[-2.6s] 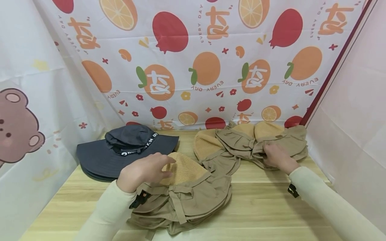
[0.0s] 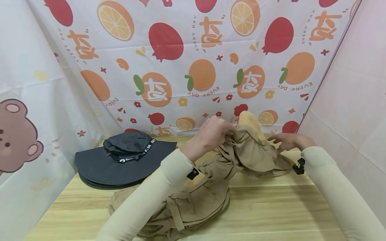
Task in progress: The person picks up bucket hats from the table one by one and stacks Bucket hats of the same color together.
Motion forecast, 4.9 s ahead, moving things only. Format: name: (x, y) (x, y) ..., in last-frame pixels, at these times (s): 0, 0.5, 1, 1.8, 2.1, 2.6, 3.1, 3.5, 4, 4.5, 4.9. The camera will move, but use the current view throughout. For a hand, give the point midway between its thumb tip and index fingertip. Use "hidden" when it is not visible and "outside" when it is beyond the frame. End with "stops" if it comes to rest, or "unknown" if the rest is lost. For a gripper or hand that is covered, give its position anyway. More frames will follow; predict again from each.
khaki straw-crown bucket hat with label: (252, 143) (241, 146) (222, 146) (191, 159) (188, 165) (181, 174) (173, 180) (172, 183) (174, 182) (174, 184) (175, 186)
left hand: (223, 133) (203, 131) (169, 140) (135, 159) (130, 164) (121, 172) (110, 182) (111, 190) (140, 172) (151, 183) (150, 185)
right hand: (262, 148) (259, 153) (249, 146) (229, 149) (224, 154) (217, 162) (210, 166) (207, 172) (191, 172) (185, 178) (185, 180)

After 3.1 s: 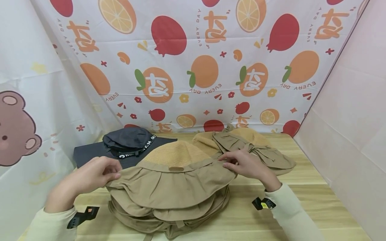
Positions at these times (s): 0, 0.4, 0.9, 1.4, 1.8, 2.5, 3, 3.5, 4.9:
left hand: (110, 179) (111, 186) (141, 169) (151, 181) (151, 182) (152, 183) (149, 182) (142, 183) (153, 162)
right hand: (211, 165) (208, 170) (193, 170) (185, 176) (185, 178) (186, 179) (186, 178) (186, 178) (243, 149)

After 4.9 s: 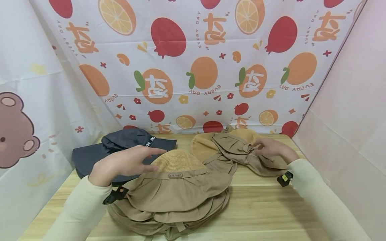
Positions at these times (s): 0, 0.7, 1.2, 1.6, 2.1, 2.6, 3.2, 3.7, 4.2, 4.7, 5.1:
khaki straw-crown bucket hat with bow: (249, 150) (252, 151) (252, 152) (254, 147) (255, 137) (252, 132) (236, 129) (223, 129) (214, 131) (203, 134) (195, 145)
left hand: (153, 163) (159, 157) (159, 151) (159, 150) (162, 148) (165, 145) (169, 138) (169, 129) (165, 130) (148, 137) (137, 146)
right hand: (243, 149) (268, 154) (272, 156) (274, 146) (274, 134) (269, 127) (257, 121) (250, 122) (244, 124) (239, 127) (229, 132)

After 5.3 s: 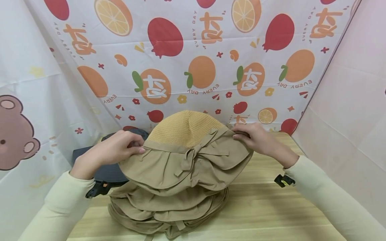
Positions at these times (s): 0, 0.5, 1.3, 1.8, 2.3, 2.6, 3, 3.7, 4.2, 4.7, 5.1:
khaki straw-crown bucket hat with bow: (188, 153) (177, 170) (175, 177) stops
left hand: (132, 153) (120, 168) (118, 178) (148, 169) (151, 173) (151, 174) (152, 174) (152, 174) (152, 173) stops
right hand: (222, 137) (210, 150) (205, 160) (193, 166) (189, 175) stops

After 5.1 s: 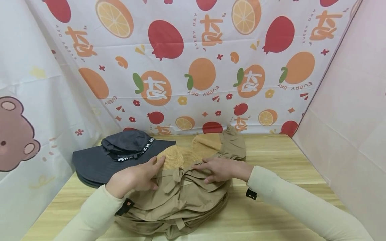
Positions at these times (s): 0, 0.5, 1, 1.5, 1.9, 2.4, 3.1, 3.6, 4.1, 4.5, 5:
khaki straw-crown ruffled bucket hat: (220, 145) (220, 145) (217, 144) (232, 149) (235, 152) (238, 154) (240, 155) (240, 154) (241, 148) (240, 140) (245, 127)
left hand: (151, 172) (146, 168) (146, 168) (147, 169) (145, 169) (143, 170) (143, 171) (141, 171) (135, 157) (139, 152) (139, 152)
right hand: (188, 175) (207, 145) (224, 153) (236, 156) (240, 142) (248, 147) (249, 148) (248, 144) (244, 133) (243, 120) (249, 104)

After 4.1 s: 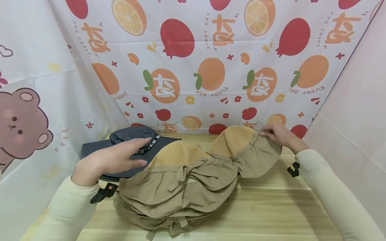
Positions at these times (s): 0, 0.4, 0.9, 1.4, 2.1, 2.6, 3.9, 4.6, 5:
khaki straw-crown ruffled bucket hat: (246, 150) (245, 141) (252, 128) (249, 115) (228, 127) (214, 126) (192, 154) (185, 163) (182, 167)
left hand: (140, 152) (144, 146) (144, 147) (151, 140) (160, 133) (163, 130) (139, 150) (130, 158) (128, 164)
right hand: (251, 136) (251, 122) (257, 106) (265, 93) (252, 101) (249, 100) (233, 141) (226, 150) (221, 153)

